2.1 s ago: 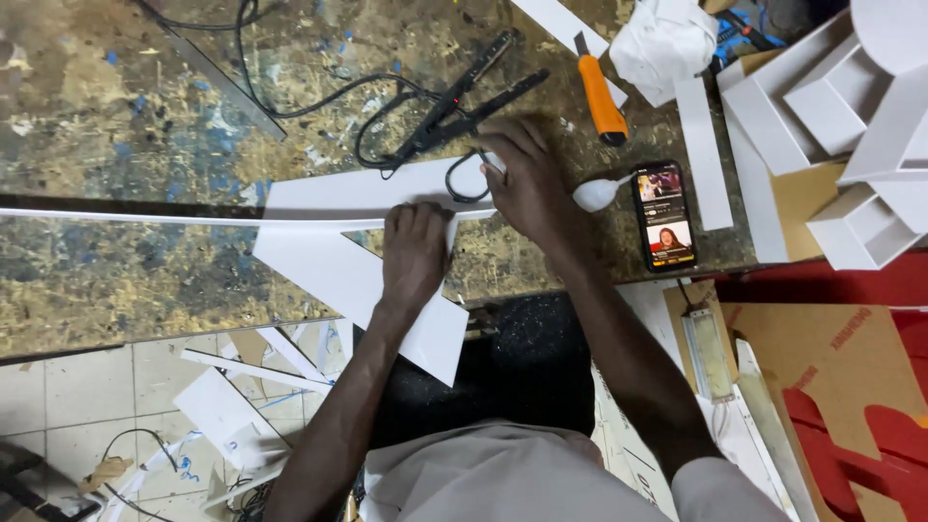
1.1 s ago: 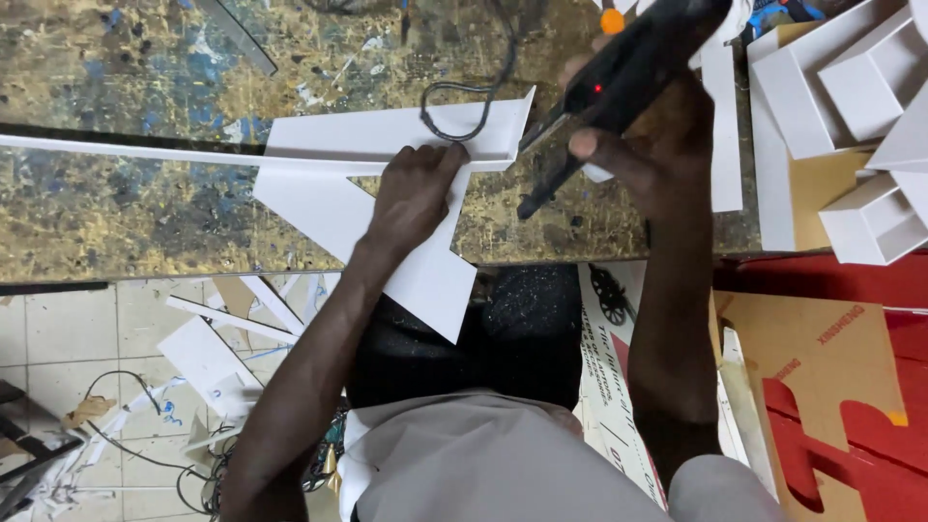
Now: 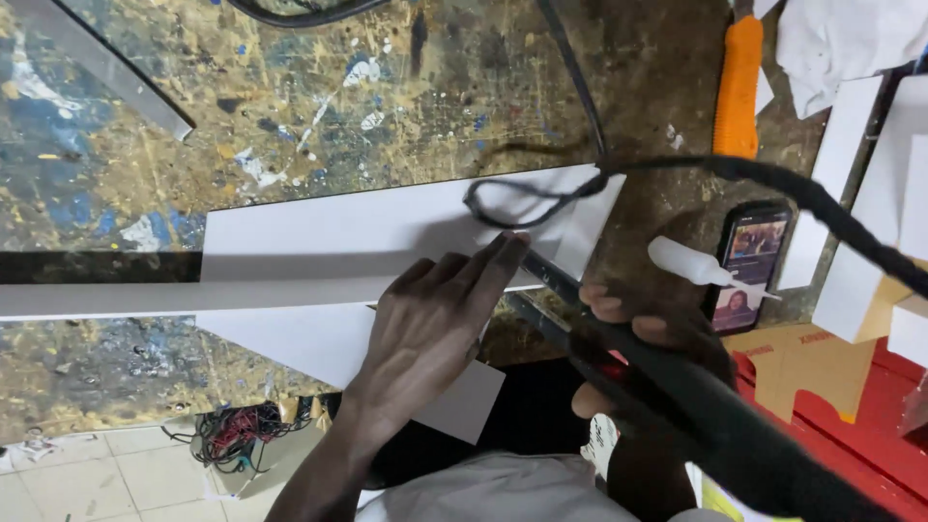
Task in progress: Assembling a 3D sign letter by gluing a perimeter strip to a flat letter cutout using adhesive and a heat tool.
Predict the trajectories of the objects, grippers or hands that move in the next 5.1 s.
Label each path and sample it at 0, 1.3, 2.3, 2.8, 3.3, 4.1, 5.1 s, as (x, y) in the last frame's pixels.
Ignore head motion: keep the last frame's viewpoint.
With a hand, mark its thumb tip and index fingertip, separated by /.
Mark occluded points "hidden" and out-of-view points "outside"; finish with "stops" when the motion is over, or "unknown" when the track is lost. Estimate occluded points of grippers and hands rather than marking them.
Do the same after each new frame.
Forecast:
white letter A cutout: (392, 268) (392, 268) (392, 268) (392, 268) (392, 268) (392, 268) (381, 306)
long white edging strip: (290, 294) (293, 287) (226, 305) (206, 316) (207, 316) (192, 353) (194, 351)
black hair straightener: (652, 380) (632, 388) (619, 320) (592, 277) (587, 268) (614, 314) (593, 308)
left hand: (451, 288)/(514, 235) (467, 289)/(519, 235) (500, 296)/(519, 253) (500, 297)/(518, 250) (497, 299)/(510, 252) (463, 307)/(481, 283) (473, 331)/(485, 307)
right hand: (583, 409)/(650, 319) (560, 399)/(611, 325) (530, 351)/(556, 294) (542, 324)/(566, 277) (549, 311)/(562, 261) (563, 352)/(580, 301) (566, 292)/(554, 277)

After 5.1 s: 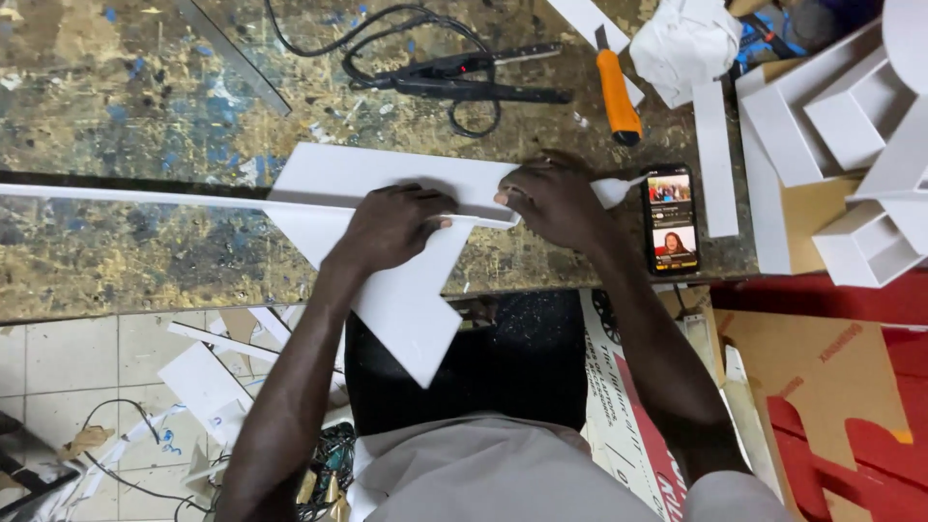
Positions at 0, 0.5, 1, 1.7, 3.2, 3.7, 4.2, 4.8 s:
white letter A cutout: (389, 244) (421, 190) (422, 201) stops
long white edging strip: (268, 204) (279, 211) (277, 233) (287, 240) (317, 254) (323, 253) (337, 270) (348, 252)
small white glue bottle: (610, 191) (610, 191) (610, 191) (610, 191) (610, 191) (574, 179) (511, 193) (489, 200)
left hand: (446, 222)/(456, 214) (442, 238)/(454, 233) (438, 255)/(448, 244) (432, 250)/(450, 237) (435, 245)/(429, 258) (441, 252)/(431, 247) (436, 281)/(437, 271) (438, 260)/(431, 264)
right hand: (507, 191)/(500, 185) (494, 272)/(507, 242) (483, 273)/(473, 233) (474, 236)/(473, 241) (606, 214)/(654, 204) (570, 195)/(583, 163) (502, 200)/(509, 188) (475, 205)/(485, 191)

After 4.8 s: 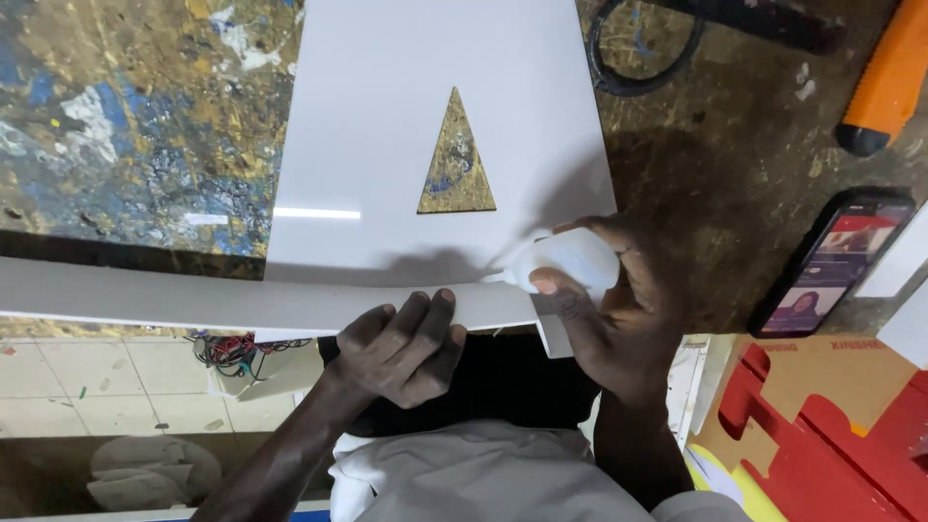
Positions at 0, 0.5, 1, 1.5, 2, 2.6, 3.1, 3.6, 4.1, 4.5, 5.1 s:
long white edging strip: (312, 307) (316, 303) (318, 304) (318, 306) (276, 293) (215, 333) (210, 356) (213, 345) (227, 286) (245, 289) (261, 305)
small white glue bottle: (568, 262) (579, 258) (624, 254) (614, 273) (638, 317) (557, 334) (561, 348) (562, 355) (588, 363) (523, 315) (484, 277)
left hand: (460, 330)/(449, 342) (459, 326)/(454, 340) (456, 327)/(445, 339) (456, 320)/(440, 344) (460, 284)/(451, 295) (415, 288)/(414, 294) (367, 302)/(366, 318) (386, 293)/(361, 312) (403, 278)/(365, 286) (401, 285)/(375, 295) (366, 322)/(365, 346)
right hand: (542, 269)/(566, 236) (548, 269)/(579, 233) (602, 254)/(628, 229) (596, 280)/(622, 245) (600, 331)/(625, 259) (524, 318)/(540, 300) (515, 334)/(533, 311) (511, 345)/(533, 313) (572, 358)/(604, 276) (499, 312)/(529, 276) (446, 278)/(490, 250)

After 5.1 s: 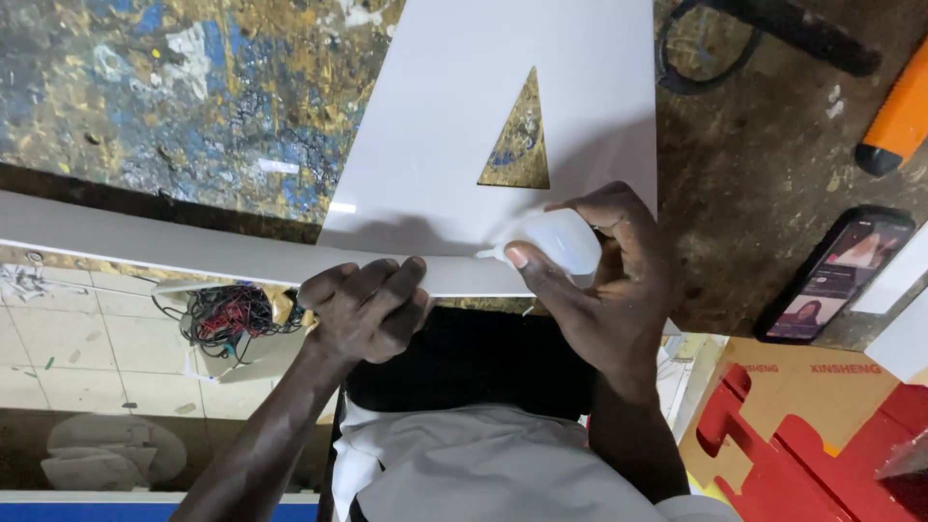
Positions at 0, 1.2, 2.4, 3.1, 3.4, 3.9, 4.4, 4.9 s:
long white edging strip: (312, 264) (314, 265) (269, 252) (243, 280) (240, 299) (264, 275) (279, 275) (314, 286)
small white glue bottle: (552, 244) (660, 240) (797, 230) stops
left hand: (409, 291)/(409, 313) (412, 284)/(408, 311) (444, 271)/(422, 259) (416, 288)/(422, 287) (391, 307)/(421, 306) (456, 270)/(449, 270) (452, 270)/(443, 269) (480, 274)/(476, 274)
right hand: (510, 244)/(559, 219) (644, 226)/(681, 215) (750, 310)/(830, 321) (494, 298)/(477, 295) (498, 299)/(476, 294) (492, 292)/(476, 277) (499, 288)/(487, 273) (568, 304)/(551, 282)

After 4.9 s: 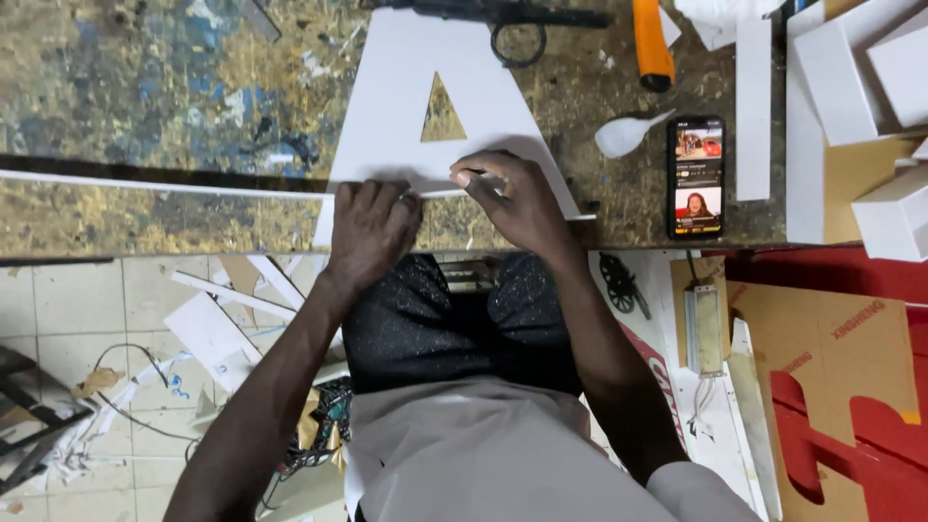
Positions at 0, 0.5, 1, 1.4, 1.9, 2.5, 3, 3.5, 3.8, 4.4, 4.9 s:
long white edging strip: (297, 196) (260, 194) (308, 168) (312, 169) (320, 170) (337, 170) (338, 173) (338, 176) (338, 175) (336, 177) (328, 178)
black hair straightener: (500, 10) (481, 4) (591, 43) (561, 81) (531, 99) (536, 110) (514, 106) (504, 129) (502, 133) (498, 138) (501, 147)
left hand: (418, 207)/(412, 200) (419, 210)/(414, 199) (452, 182)/(458, 156) (435, 172)/(448, 158) (402, 176)/(425, 160) (423, 170)/(441, 154) (441, 166)/(436, 163) (415, 176)/(434, 158) (424, 172)/(434, 158) (427, 170)/(433, 158) (408, 168)/(434, 158)
right hand: (461, 176)/(448, 168) (470, 39)/outside (573, 73)/outside (516, 127)/(527, 72) (489, 163)/(511, 71) (508, 171)/(532, 81) (481, 166)/(502, 76) (472, 181)/(492, 95) (465, 183)/(488, 106) (463, 194)/(479, 107) (462, 195)/(469, 119)

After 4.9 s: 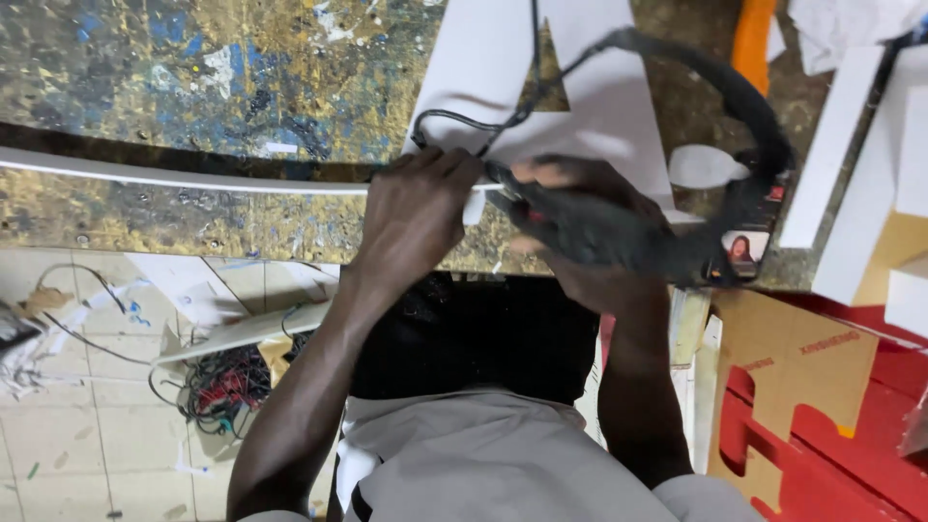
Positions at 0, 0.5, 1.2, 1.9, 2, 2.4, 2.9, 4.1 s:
white letter A cutout: (541, 120) (541, 120) (541, 120) (541, 120) (541, 120) (541, 120) (541, 120) (520, 121)
long white edging strip: (341, 188) (325, 182) (320, 182) (323, 191) (320, 187) (310, 188) (324, 194) (267, 207)
black hair straightener: (580, 225) (608, 280) (635, 328) (643, 347) (703, 393) (725, 247) (710, 306) (710, 306)
left hand: (439, 185)/(472, 178) (456, 193)/(467, 181) (453, 191)/(467, 174) (453, 200)/(475, 180) (451, 196)/(471, 174) (451, 188)/(468, 181) (457, 191)/(471, 174) (412, 181)/(427, 167)
right hand: (519, 267)/(543, 177) (527, 228)/(540, 179) (528, 221)/(550, 186) (528, 226)/(541, 192) (540, 254)/(555, 201) (576, 40)/outside (587, 193)/(572, 176) (452, 165)/(428, 145)

